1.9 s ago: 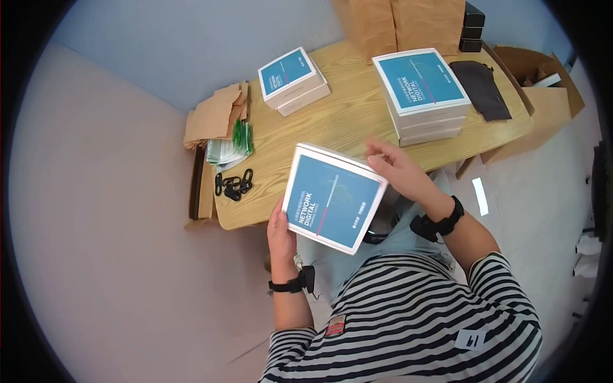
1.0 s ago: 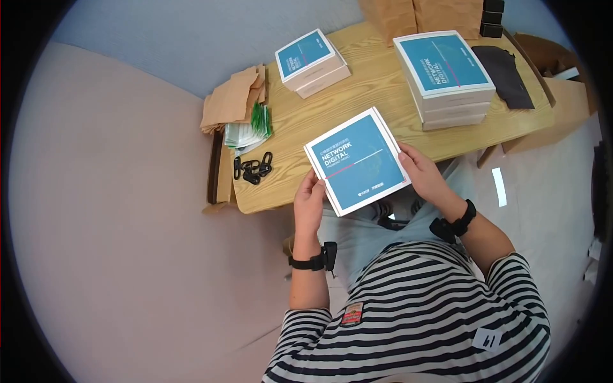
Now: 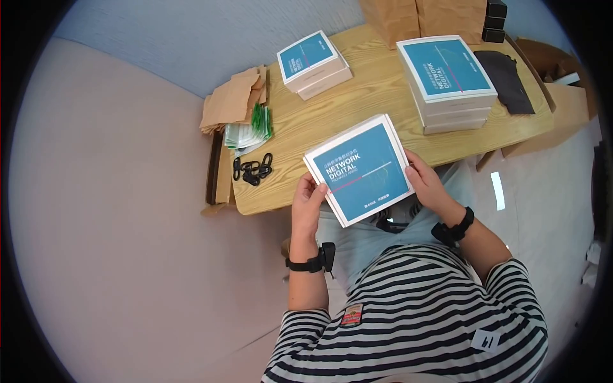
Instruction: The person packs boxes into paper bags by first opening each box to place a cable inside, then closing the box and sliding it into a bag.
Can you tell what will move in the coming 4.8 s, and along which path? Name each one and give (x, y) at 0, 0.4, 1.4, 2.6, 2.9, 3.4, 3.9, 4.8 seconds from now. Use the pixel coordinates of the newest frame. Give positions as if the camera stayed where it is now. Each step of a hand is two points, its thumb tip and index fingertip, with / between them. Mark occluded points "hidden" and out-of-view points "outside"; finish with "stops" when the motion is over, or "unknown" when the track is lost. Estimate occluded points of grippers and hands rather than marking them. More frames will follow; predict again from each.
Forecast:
white box with teal lid: (362, 170) (364, 177) (362, 159) (365, 158) (366, 158) (361, 149) (361, 147) (344, 139)
left hand: (324, 184)/(320, 172) (329, 190)/(318, 172) (320, 164)/(325, 158) (338, 155)/(319, 139) (326, 153)/(315, 143) (346, 173)/(312, 144) (344, 179)/(310, 143) (331, 160)/(314, 149)
right hand: (407, 168)/(398, 149) (411, 173)/(403, 149) (400, 155)/(393, 147) (402, 166)/(393, 185) (399, 164)/(387, 169) (389, 141)/(376, 146) (372, 149)/(370, 128) (357, 130)/(357, 130)

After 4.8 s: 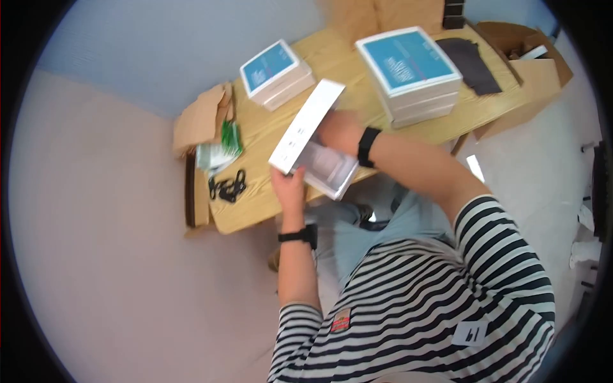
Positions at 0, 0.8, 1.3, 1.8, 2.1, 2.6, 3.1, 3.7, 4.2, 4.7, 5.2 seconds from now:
white box with teal lid: (314, 144) (331, 150) (331, 150) (331, 150) (332, 149) (325, 160) (324, 160) (321, 155) (317, 153) stops
coiled black cable: hidden (365, 202) (278, 206) (241, 176) hidden hidden hidden hidden hidden hidden hidden
left hand: (304, 167)/(286, 158) (299, 195)/(279, 186) (273, 200)/(278, 200) (243, 177)/(235, 174) (310, 191)/(298, 181) (292, 206)/(295, 191) (310, 204)/(295, 190) (295, 194)/(295, 194) (300, 193)/(287, 186) (306, 193)/(286, 184) (308, 193)/(282, 179)
right hand: (326, 133)/(326, 134) (381, 212)/(384, 206) (357, 211)/(356, 202) (391, 169)/(390, 158) (378, 150)/(382, 126) (366, 169)/(364, 153) (368, 166)/(363, 149) (360, 156)/(352, 137) stops

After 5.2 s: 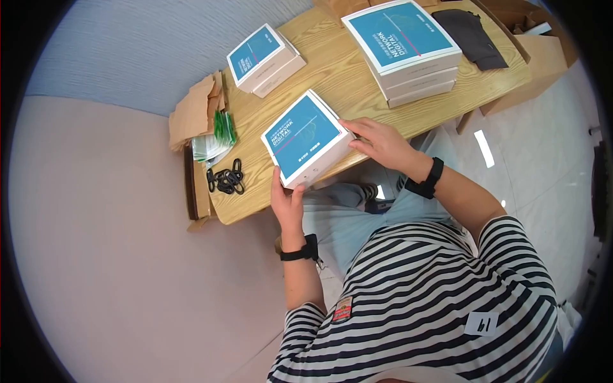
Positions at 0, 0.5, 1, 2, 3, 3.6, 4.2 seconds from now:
left hand: (300, 181)/(274, 168) (300, 181)/(278, 164) (295, 177)/(293, 171) (287, 181)/(272, 164) (281, 175)/(278, 168) (261, 173)/(279, 173) (269, 168)/(281, 172)
right hand: (352, 145)/(341, 120) (350, 143)/(339, 118) (348, 144)/(341, 123) (353, 142)/(347, 123) (344, 143)/(343, 122) (337, 127)/(344, 132) (333, 125)/(347, 134)

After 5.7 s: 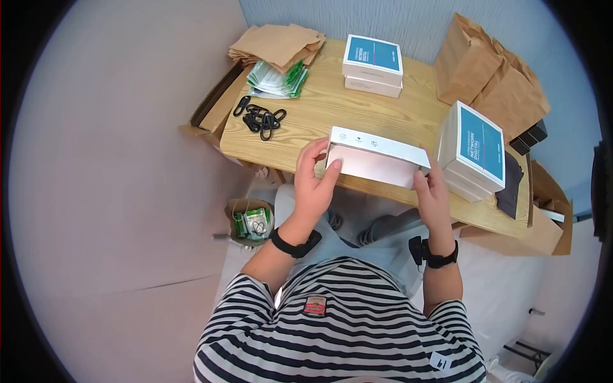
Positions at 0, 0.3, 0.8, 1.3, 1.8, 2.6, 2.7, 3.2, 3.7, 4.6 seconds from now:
white box with teal lid: (376, 161) (380, 154) (382, 148) (384, 150) (393, 149) (390, 151) (391, 152) (387, 151) (387, 155) (382, 47)
left hand: (338, 164)/(326, 141) (347, 156)/(332, 133) (351, 140)/(328, 100) (355, 141)/(340, 109) (339, 142)/(345, 116) (344, 135)/(345, 115) (344, 137)/(346, 115) (340, 133)/(346, 117) (338, 146)/(340, 127) (341, 52)/(334, 48)
right hand: (415, 173)/(421, 149) (427, 157)/(421, 145) (422, 149)/(420, 143) (422, 150)/(425, 137) (436, 152)/(427, 137) (435, 151)/(426, 146) (435, 151)/(426, 146) (425, 160)/(423, 144) (414, 173)/(426, 148) (407, 175)/(415, 159)

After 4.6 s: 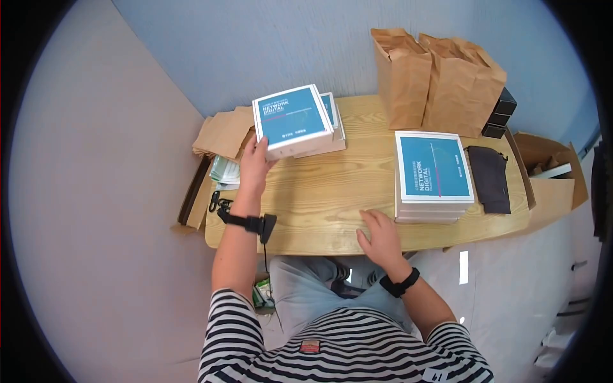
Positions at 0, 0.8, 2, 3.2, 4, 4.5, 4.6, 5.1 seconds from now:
white box with teal lid: (292, 121) (310, 106) stops
left hand: (264, 138)/(262, 132) (282, 113)/(287, 119) (315, 219)/(306, 208) stops
right hand: (362, 230)/(366, 212) (359, 231)/(361, 218) (359, 234)/(361, 227) (348, 248)/(358, 211) (359, 234)/(369, 242) stops

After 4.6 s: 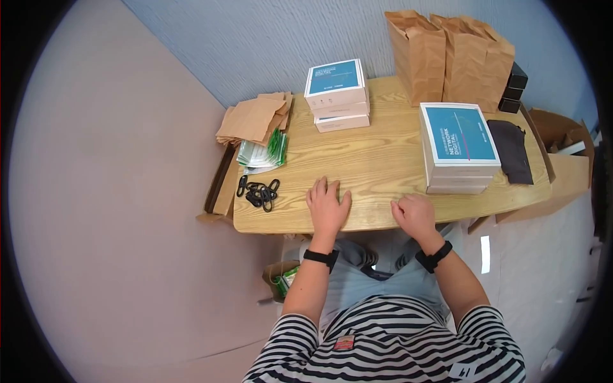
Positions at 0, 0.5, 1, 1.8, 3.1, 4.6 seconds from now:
white box with teal lid: (459, 136) (459, 136) (459, 136) (459, 136) (390, 155) (367, 182)
right hand: (394, 204)/(404, 212) (394, 204)/(403, 212) (394, 204)/(404, 212) (410, 210)/(414, 215) (437, 193)/(438, 175) (410, 183)/(390, 176)

